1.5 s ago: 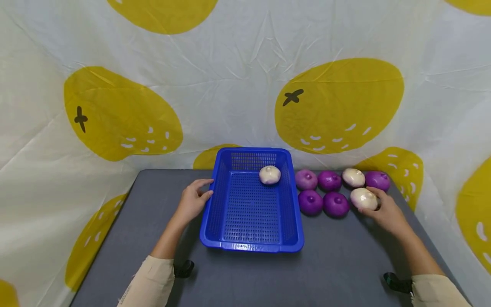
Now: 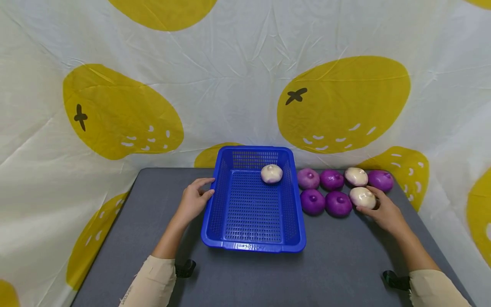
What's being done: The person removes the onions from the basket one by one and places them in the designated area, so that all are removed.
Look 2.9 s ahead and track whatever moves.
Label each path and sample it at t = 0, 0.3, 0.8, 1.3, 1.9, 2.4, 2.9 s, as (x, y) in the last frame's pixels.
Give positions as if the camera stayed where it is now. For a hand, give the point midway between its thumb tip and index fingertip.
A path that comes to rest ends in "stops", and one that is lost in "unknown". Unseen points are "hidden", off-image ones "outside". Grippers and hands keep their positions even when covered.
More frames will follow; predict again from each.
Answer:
right hand: (368, 196) (368, 196) (376, 192) (357, 173) (309, 160) (282, 154) unknown

